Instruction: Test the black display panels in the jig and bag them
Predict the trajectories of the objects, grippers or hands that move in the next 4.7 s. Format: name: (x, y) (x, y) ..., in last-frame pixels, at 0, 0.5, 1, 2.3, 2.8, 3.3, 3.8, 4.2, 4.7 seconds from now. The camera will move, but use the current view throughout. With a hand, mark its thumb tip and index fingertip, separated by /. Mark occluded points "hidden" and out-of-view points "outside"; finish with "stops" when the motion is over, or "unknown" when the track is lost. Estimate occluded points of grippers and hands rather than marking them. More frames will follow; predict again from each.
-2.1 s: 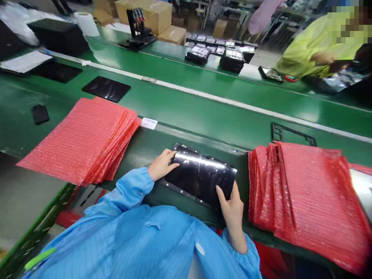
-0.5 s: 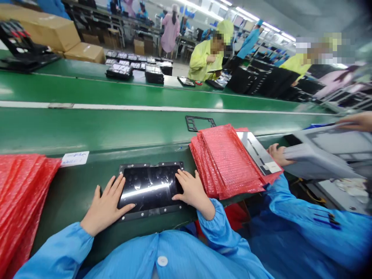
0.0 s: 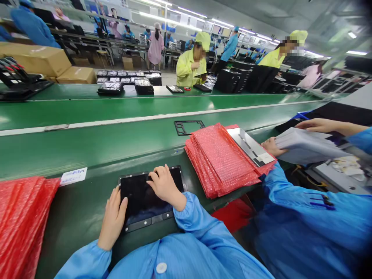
black display panel: (151, 195) (143, 191) (140, 187) (118, 141) (17, 161) stops
black display panel: hidden hidden hidden hidden hidden hidden (164, 175) (166, 173) (154, 222)
red bubble wrap bag: (222, 157) (222, 157) (222, 157) (222, 157) (209, 157) (170, 181) hidden outside outside
left hand: (126, 199)/(122, 187) (110, 194)/(113, 185) (113, 194)/(117, 186) (124, 128)/(121, 128) (200, 156)/(207, 158) (154, 183)/(159, 172) outside outside (109, 204)/(108, 171)
right hand: (148, 183)/(149, 176) (182, 178)/(182, 167) (182, 193)/(175, 184) (235, 156)/(230, 155) (213, 164)/(221, 151) (192, 185)/(186, 169) (177, 179)/(177, 165) (178, 175)/(181, 160) (160, 208)/(147, 205)

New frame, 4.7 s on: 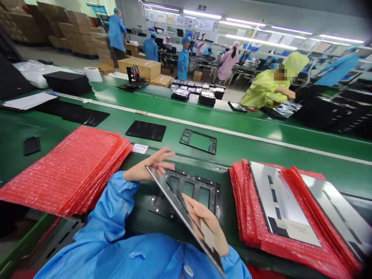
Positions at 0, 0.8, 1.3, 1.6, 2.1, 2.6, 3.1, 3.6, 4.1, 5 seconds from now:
black display panel: (185, 217) (199, 176) (198, 178) (197, 177) (232, 162) (219, 171) (189, 193) (187, 195) (187, 195) (186, 192)
black plastic frame: (198, 141) (198, 141) (195, 139) (194, 145) (191, 188) (191, 188) hidden hidden hidden hidden
left hand: (164, 179)/(169, 155) (190, 140)/(185, 144) (181, 131)/(177, 130) (169, 139)/(173, 139) (160, 175)/(162, 167) (169, 173)/(170, 169) (170, 180)/(171, 168) (168, 183)/(168, 174) stops
right hand: (195, 209)/(183, 199) (220, 185)/(216, 179) (219, 185)/(216, 178) (220, 187)/(218, 179) (239, 196)/(244, 188) (241, 195)/(234, 188) (210, 201)/(220, 191) (207, 204)/(217, 194) (207, 206)/(219, 198) (205, 205)/(209, 192)

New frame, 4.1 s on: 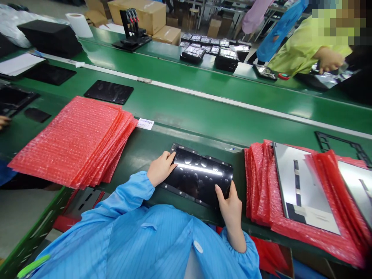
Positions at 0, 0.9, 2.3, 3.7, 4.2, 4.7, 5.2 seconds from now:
black display panel: (198, 176) (203, 173) (226, 177) hidden hidden (183, 101) (183, 101)
black display panel: (304, 187) (304, 187) (304, 187) (304, 187) (296, 180) (294, 179) (312, 182)
left hand: (176, 164)/(176, 153) (176, 163)/(178, 155) (173, 153)/(173, 148) unknown
right hand: (217, 186)/(230, 179) (215, 185)/(220, 173) (240, 175)/(242, 166) (310, 212)/(314, 204) (327, 211)/(339, 225) (321, 206)/(339, 219) outside

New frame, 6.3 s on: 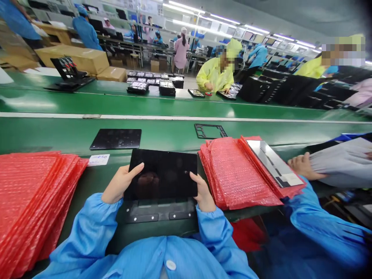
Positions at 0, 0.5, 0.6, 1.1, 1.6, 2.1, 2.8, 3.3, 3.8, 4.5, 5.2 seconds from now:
black display panel: (163, 175) (162, 166) (163, 166) (170, 162) (171, 163) (171, 159) (170, 163) (176, 158) (192, 151) (165, 191) (167, 191)
black plastic frame: (210, 131) (210, 131) (210, 131) (207, 129) (203, 129) (198, 129) (179, 140) (143, 160) (160, 191) hidden hidden
right hand: (191, 172)/(185, 168) (192, 170)/(187, 167) (194, 169)/(189, 166) (201, 168)/(198, 162) (199, 169)/(195, 164) (200, 167)/(195, 162) (193, 171)/(193, 162) (200, 169)/(195, 167) (197, 188)/(211, 171) (183, 189)/(190, 176) (182, 191)/(190, 178)

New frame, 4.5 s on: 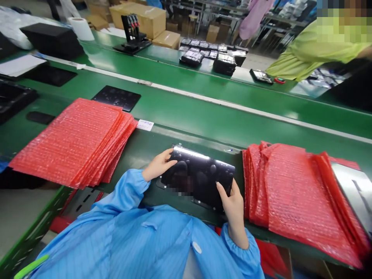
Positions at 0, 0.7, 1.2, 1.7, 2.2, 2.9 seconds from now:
left hand: (177, 160)/(177, 149) (176, 163)/(176, 153) (175, 165)/(175, 156) (176, 163)/(176, 157) (172, 179)/(175, 155) (177, 162)/(177, 153)
right hand: (218, 183)/(228, 172) (216, 183)/(226, 174) (215, 183)/(224, 176) (213, 183)/(217, 174) (212, 194)/(220, 176) (210, 163)/(208, 158)

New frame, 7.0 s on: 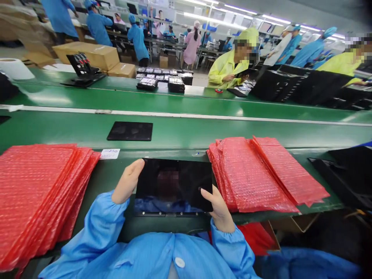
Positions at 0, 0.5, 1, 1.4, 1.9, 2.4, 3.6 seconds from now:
black display panel: (173, 186) (177, 179) (180, 181) (177, 186) (167, 186) (169, 182) (176, 167)
clear protective film: hidden (187, 185) (184, 214) (184, 204) (182, 161) (183, 173) hidden
left hand: (146, 161)/(150, 163) (159, 203)/(169, 204) (163, 245)/(181, 248) (160, 221)/(172, 230) (162, 148)/(168, 137) (155, 143)/(160, 136) (155, 164)/(154, 154)
right hand: (200, 190)/(197, 181) (203, 185)/(201, 178) (205, 186)/(204, 185) (207, 184)/(202, 183) (196, 187)/(188, 180) (199, 185)/(192, 178) (206, 168)/(200, 163)

